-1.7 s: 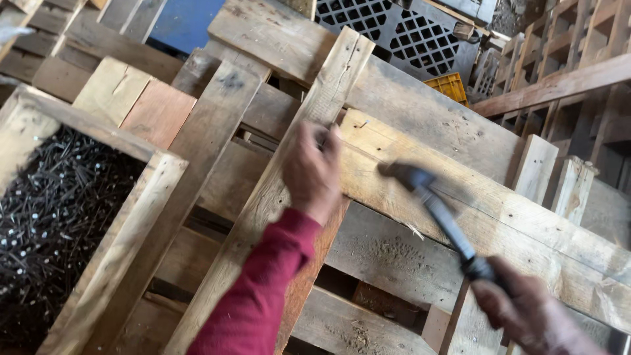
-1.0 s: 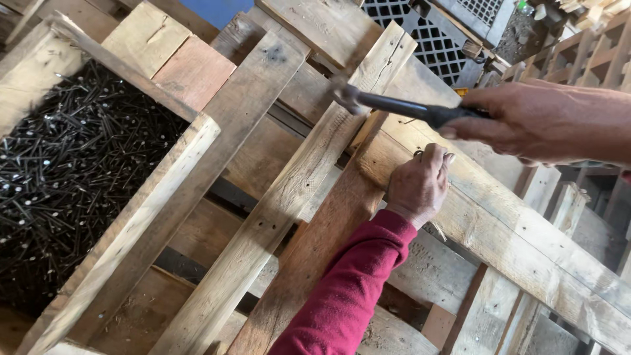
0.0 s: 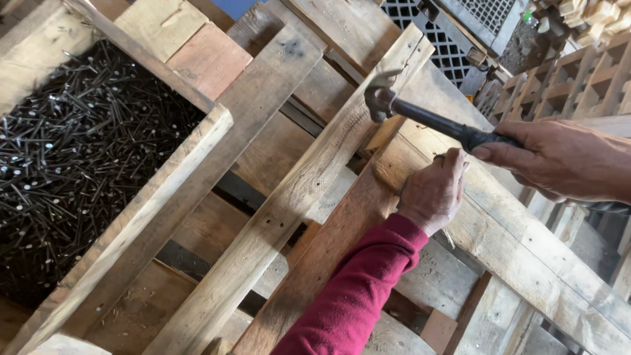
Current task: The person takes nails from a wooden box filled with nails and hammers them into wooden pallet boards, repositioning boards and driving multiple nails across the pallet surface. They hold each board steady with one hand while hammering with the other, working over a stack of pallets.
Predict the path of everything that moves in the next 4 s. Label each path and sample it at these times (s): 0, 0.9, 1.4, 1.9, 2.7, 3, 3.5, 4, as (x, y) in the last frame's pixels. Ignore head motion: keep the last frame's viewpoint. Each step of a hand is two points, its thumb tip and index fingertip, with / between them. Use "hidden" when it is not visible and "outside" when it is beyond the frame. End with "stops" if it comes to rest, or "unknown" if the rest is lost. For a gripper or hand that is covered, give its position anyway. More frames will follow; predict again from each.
claw hammer with black grip: (436, 122) (438, 90) (517, 152) (434, 248) (385, 250) (390, 255) (362, 315) (357, 294)
wide yellowish wooden plank: (523, 242) (523, 242) (523, 242) (556, 270) (566, 271) (561, 261) (581, 266) (570, 269)
handful of dark nails: (452, 160) (446, 156) (425, 146) (375, 105) (374, 131) (370, 124) hidden hidden
left hand: (465, 168)/(459, 161) (465, 171)/(462, 158) (433, 144)/(431, 137) (398, 104)/(378, 120) (401, 130)/(381, 133) (398, 129)/(375, 121) (398, 134)/(399, 119) (402, 131)/(399, 112)
right hand: (486, 157)/(501, 165) (498, 136)/(523, 150) (527, 208)/(508, 213) (425, 286)/(420, 285) (369, 266)/(364, 285) (375, 269)/(371, 292) outside/(348, 353) (388, 343)/(397, 320)

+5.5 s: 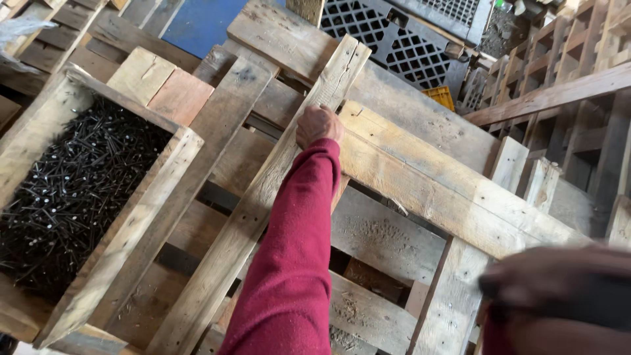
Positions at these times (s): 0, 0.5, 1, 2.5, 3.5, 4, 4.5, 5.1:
claw hammer with black grip: (572, 298) (557, 207) (509, 176) (390, 219) (534, 247) (544, 259) (594, 232) (419, 217)
handful of dark nails: hidden hidden hidden (312, 153) (297, 149) (291, 146) (284, 144) (286, 149)
left hand: (322, 103)/(324, 117) (324, 98)/(317, 108) (322, 94)/(316, 96) (329, 148)/(327, 143) (301, 143)/(303, 135) (292, 132)/(284, 121) (294, 133)/(292, 136) (296, 135)/(292, 142)
right hand: (561, 273)/(525, 244) (534, 218)/(495, 214) (500, 201)/(476, 201) (391, 266)/(384, 270) (450, 275)/(422, 246) (599, 272)/(538, 245) (628, 270)/(559, 245) (393, 252)/(384, 250)

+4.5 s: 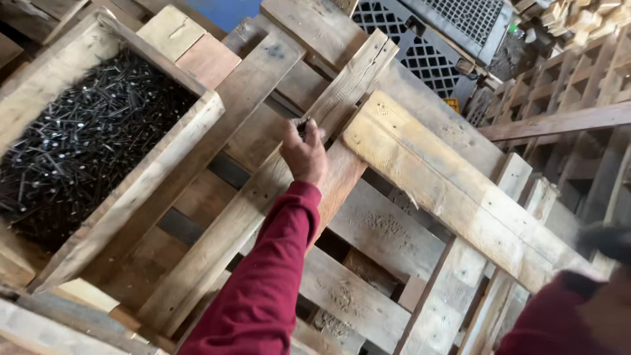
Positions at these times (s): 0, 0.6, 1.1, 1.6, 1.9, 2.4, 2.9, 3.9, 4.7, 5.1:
claw hammer with black grip: (606, 242) (426, 217) (430, 232) (427, 202) (544, 210) (573, 261) (581, 245) (449, 248) (460, 298) (442, 307)
wide yellowish wooden plank: (478, 205) (478, 205) (478, 205) (478, 205) (478, 205) (478, 205) (478, 205) (478, 205) (484, 235) (466, 227)
handful of dark nails: (303, 128) (307, 133) (364, 118) (370, 125) hidden hidden hidden (344, 95) (475, 165) (467, 179)
left hand: (314, 119)/(311, 122) (319, 120)/(314, 127) (382, 117)/(378, 117) (386, 131)/(380, 126) (379, 104)/(378, 105) (348, 84)/(341, 88) (343, 82)/(335, 80) (372, 86)/(364, 90) (486, 172)/(477, 173) (473, 184)/(465, 184)
right hand: outside/(570, 251) (398, 247)/(387, 245) (402, 262)/(398, 259) (410, 239)/(402, 239) (496, 256)/(469, 245) (547, 257)/(513, 247) (550, 246)/(517, 238) (436, 300)/(429, 288) (478, 336)/(496, 329) outside/(480, 354)

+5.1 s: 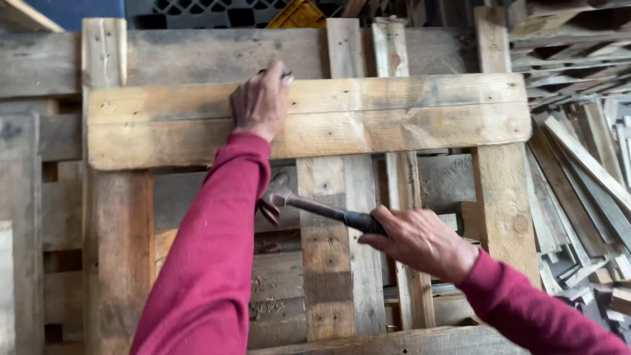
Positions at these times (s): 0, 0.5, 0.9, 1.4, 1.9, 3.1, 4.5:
claw hammer with black grip: (327, 212) (347, 230) (373, 190) (350, 215) (372, 174) (573, 138) (365, 136)
handful of dark nails: (276, 74) (297, 71) (301, 70) (302, 73) (286, 83) (244, 63) (252, 113)
left hand: (286, 73)/(281, 79) (303, 76)/(293, 76) (304, 74)/(296, 75) (308, 75)/(301, 76) (303, 81)/(301, 82) (248, 51)/(252, 60) (236, 88)/(243, 76)
right hand: (370, 243)/(387, 226) (377, 261)/(384, 250) (383, 232)/(397, 225) (383, 239)/(392, 222) (366, 215)/(370, 216) (559, 160)/(498, 160) (374, 175)/(373, 185)

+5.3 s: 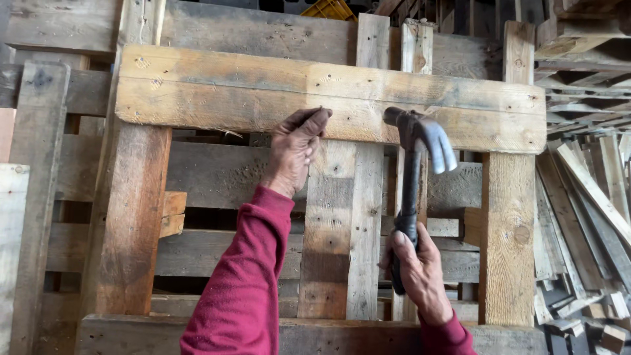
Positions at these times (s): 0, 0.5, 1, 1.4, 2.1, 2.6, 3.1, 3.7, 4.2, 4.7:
claw hammer with black grip: (409, 192) (426, 193) (596, 249) outside (394, 181) (371, 197) (562, 204) (571, 209) (552, 212) (557, 218)
handful of dark nails: (314, 120) (339, 119) (301, 59) (290, 69) (291, 70) (281, 66) (393, 97) (512, 130) (513, 109) (523, 129)
left hand: (319, 118)/(324, 118) (356, 122)/(351, 118) (310, 52)/(312, 65) (296, 53)/(293, 64) (301, 56)/(305, 59) (290, 60)/(290, 67) (427, 149)/(425, 154) (529, 134)/(523, 126) (531, 108)/(527, 114) (547, 134)/(538, 130)
right hand: (397, 231)/(393, 233) (409, 237)/(400, 236) (545, 244)/(498, 214) outside (416, 213)/(411, 217) (384, 240)/(380, 248) (557, 231)/(540, 242) (572, 247)/(554, 250) (556, 245)/(540, 252) (562, 251)/(541, 257)

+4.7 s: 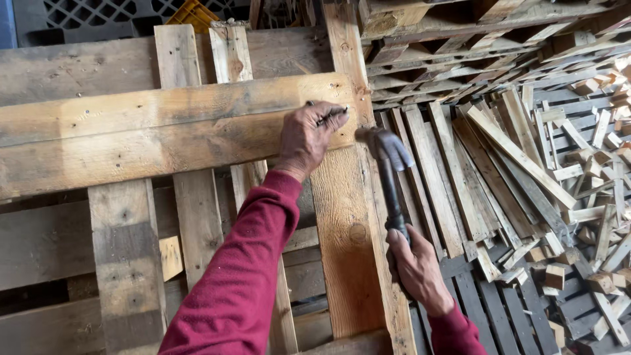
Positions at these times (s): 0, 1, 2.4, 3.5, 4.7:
claw hammer with black grip: (391, 197) (593, 254) (399, 174) hidden (386, 195)
handful of dark nails: (327, 115) (272, 92) (302, 87) (244, 79) (235, 138)
left hand: (347, 116)/(344, 113) (275, 81)/(279, 83) (315, 87)/(312, 83) (250, 76)/(255, 69) (223, 124)/(241, 133)
right hand: (395, 232)/(389, 240) (496, 224)/(467, 216) (396, 221)/(388, 220) (541, 206)/(487, 192) (388, 246)/(391, 242)

